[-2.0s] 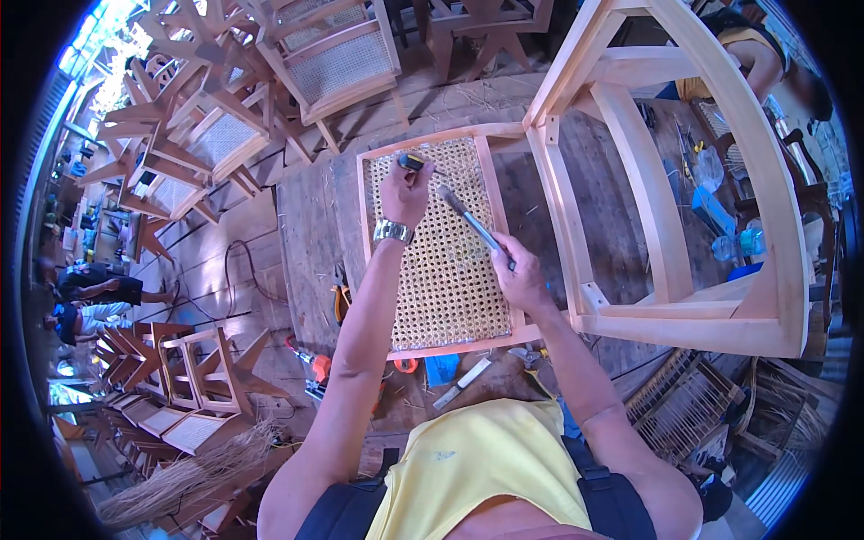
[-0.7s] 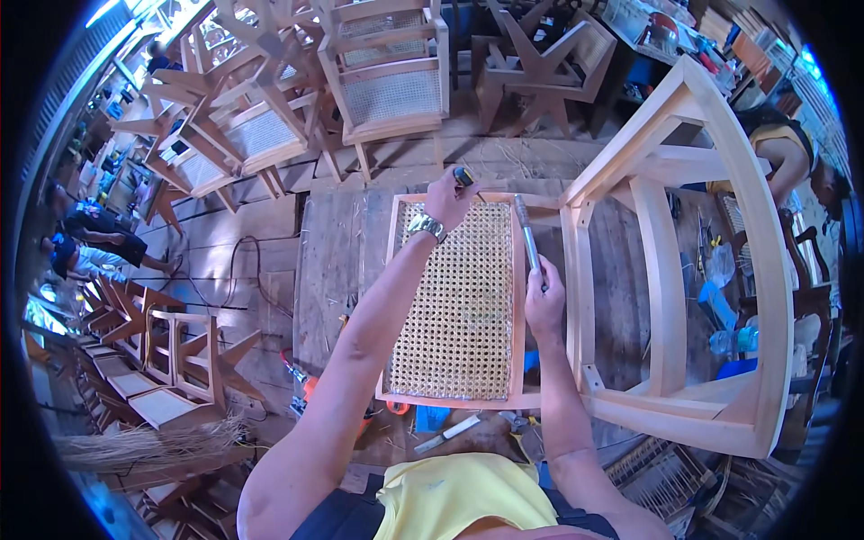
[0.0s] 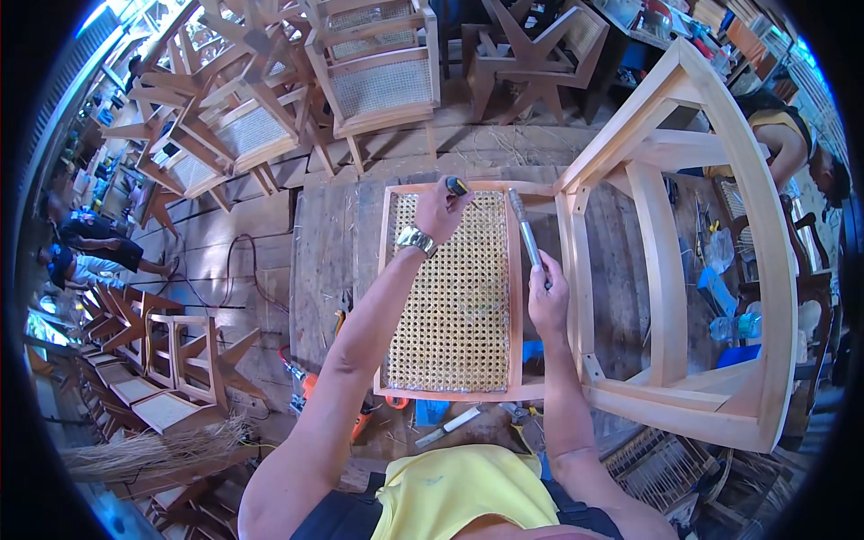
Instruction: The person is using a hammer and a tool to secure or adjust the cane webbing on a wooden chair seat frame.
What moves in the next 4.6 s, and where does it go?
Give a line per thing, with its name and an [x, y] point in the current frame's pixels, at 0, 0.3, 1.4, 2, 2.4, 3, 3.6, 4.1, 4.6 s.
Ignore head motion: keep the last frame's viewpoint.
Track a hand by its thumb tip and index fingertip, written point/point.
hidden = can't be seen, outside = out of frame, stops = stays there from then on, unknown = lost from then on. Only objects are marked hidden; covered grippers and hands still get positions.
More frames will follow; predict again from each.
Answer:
metal hammer with black grip: [528, 238] [512, 241] [477, 279] [504, 289] [516, 276] [524, 277] [529, 291] [534, 301] [531, 290]
black and yellow screwdriver: [459, 188] [467, 189] [460, 200] [464, 214] [477, 216] [468, 223] [468, 228] [462, 234] [472, 230]
left hand: [469, 194]/[463, 188] [475, 200]/[469, 191] [470, 210]/[465, 202] [476, 225]/[471, 215] [485, 228]/[480, 216] [478, 234]/[473, 222] [481, 240]/[476, 231] [475, 246]/[466, 236] [481, 243]/[471, 232]
right hand: [536, 266]/[538, 252] [524, 266]/[524, 251] [495, 298]/[494, 284] [514, 318]/[515, 303] [527, 301]/[527, 286] [532, 305]/[532, 291] [537, 321]/[537, 305] [540, 334]/[541, 318] [536, 321]/[538, 304]

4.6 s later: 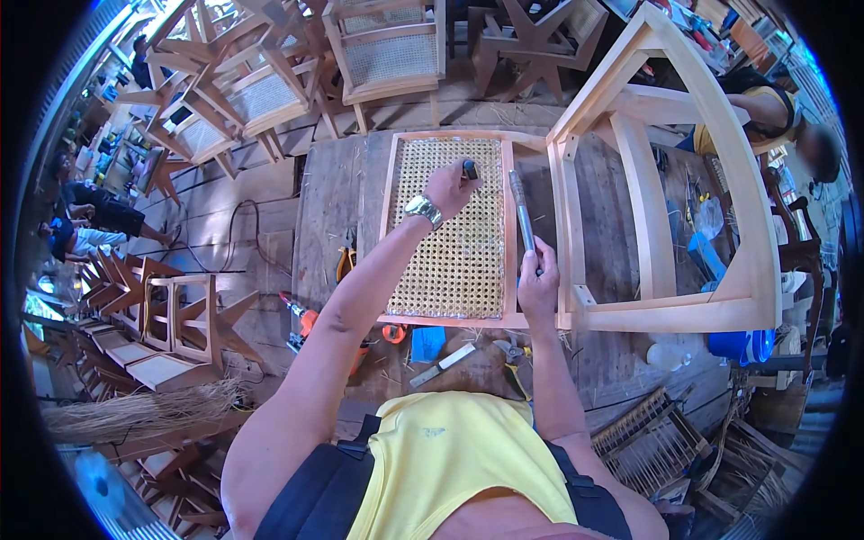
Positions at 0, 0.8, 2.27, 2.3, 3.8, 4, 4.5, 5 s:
metal hammer with black grip: [525, 223] [533, 268] [519, 243] [514, 247] [533, 290] [521, 287] [518, 297] [531, 302]
black and yellow screwdriver: [471, 170] [456, 193] [475, 185] [475, 185] [472, 226] [478, 227] [473, 230] [471, 235]
left hand: [479, 182]/[470, 172] [466, 203]/[462, 194] [481, 197]/[472, 187] [480, 197]/[471, 187] [479, 239]/[474, 229] [483, 242]/[478, 230] [481, 246]/[476, 231] [480, 250]/[474, 237]
right hand: [530, 251]/[532, 238] [542, 299]/[541, 286] [523, 269]/[526, 256] [522, 269]/[524, 257] [537, 322]/[537, 309] [533, 317]/[536, 302] [532, 323]/[534, 308] [537, 332]/[535, 322]

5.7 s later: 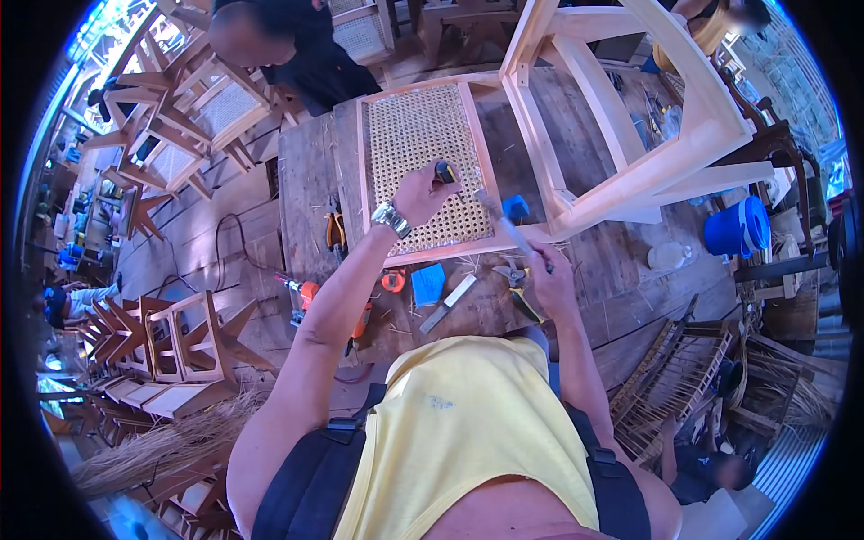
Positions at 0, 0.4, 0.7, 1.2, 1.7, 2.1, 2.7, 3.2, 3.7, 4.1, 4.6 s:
metal hammer with black grip: [513, 232] [507, 234] [506, 246] [533, 213] [525, 208] [504, 221] [526, 210] [505, 218] [531, 218] stops
black and yellow screwdriver: [445, 174] [452, 182] [456, 196] [444, 157] [449, 165] [458, 167] [460, 171] [458, 157] [451, 162] [464, 168] [466, 165]
left hand: [457, 188]/[453, 177] [458, 196]/[455, 186] [460, 205]/[457, 196] [450, 165]/[445, 159] [461, 176]/[458, 168] [464, 179]/[462, 169] [468, 183]/[463, 173] [468, 170]/[457, 160] [463, 174]/[456, 165] [474, 181]/[463, 173] [475, 178]/[465, 168]
right hand: [533, 254]/[530, 243] [532, 255]/[528, 243] [527, 268]/[525, 256] [544, 244]/[540, 236] [538, 236]/[531, 228] [527, 242]/[522, 232] [538, 241]/[538, 231] [525, 242]/[523, 232] [542, 244]/[541, 233] stops

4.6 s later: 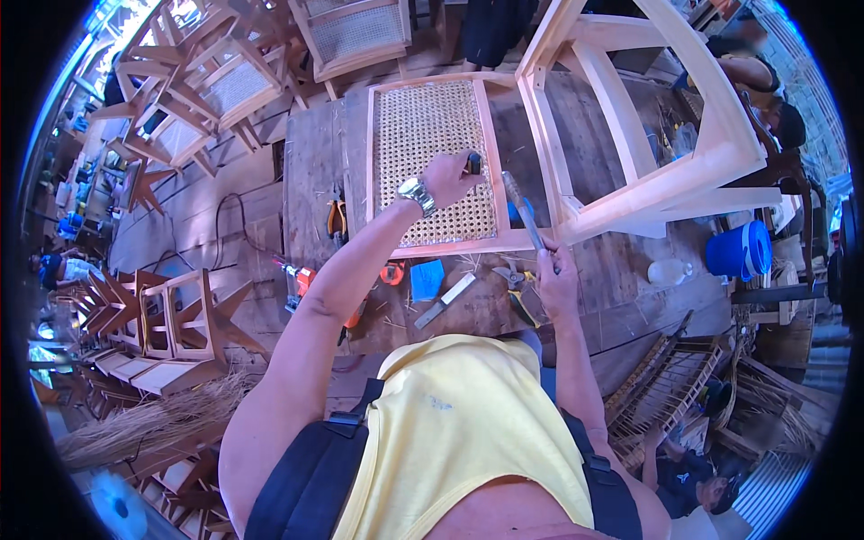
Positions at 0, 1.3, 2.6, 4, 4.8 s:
metal hammer with black grip: [529, 221] [529, 245] [479, 271] [478, 244] [520, 201]
black and yellow screwdriver: [474, 163] [466, 184] [451, 180] [448, 160] [450, 142]
left hand: [482, 178]/[472, 167] [473, 199]/[471, 189] [464, 194]/[460, 182] [459, 168]/[455, 161] [460, 155]/[457, 147]
right hand: [540, 255]/[537, 246] [537, 273]/[532, 263] [501, 297]/[498, 280] [496, 265]/[492, 252] [531, 232]/[531, 220]

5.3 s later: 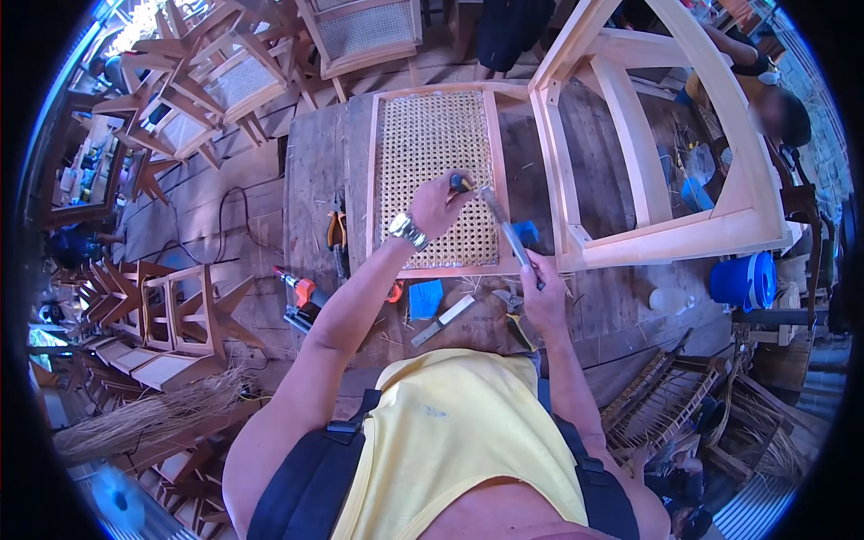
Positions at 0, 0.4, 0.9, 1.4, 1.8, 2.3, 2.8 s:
metal hammer with black grip: [513, 239] [489, 246] [521, 244] [517, 168] [505, 131] [500, 136] [469, 165]
black and yellow screwdriver: [462, 182] [456, 188] [443, 162] [436, 85] [443, 77] [448, 91] [443, 103]
left hand: [469, 195]/[465, 184] [464, 199]/[461, 187] [455, 170]/[450, 163] [451, 90]/[439, 87] [456, 83]/[442, 82] [459, 97]/[450, 94] [455, 108]/[450, 99]
right hand: [527, 267]/[528, 252] [500, 282]/[498, 268] [530, 272]/[530, 260] [523, 191]/[524, 183] [513, 152]/[514, 145] [506, 159]/[508, 152] [479, 176]/[477, 171]

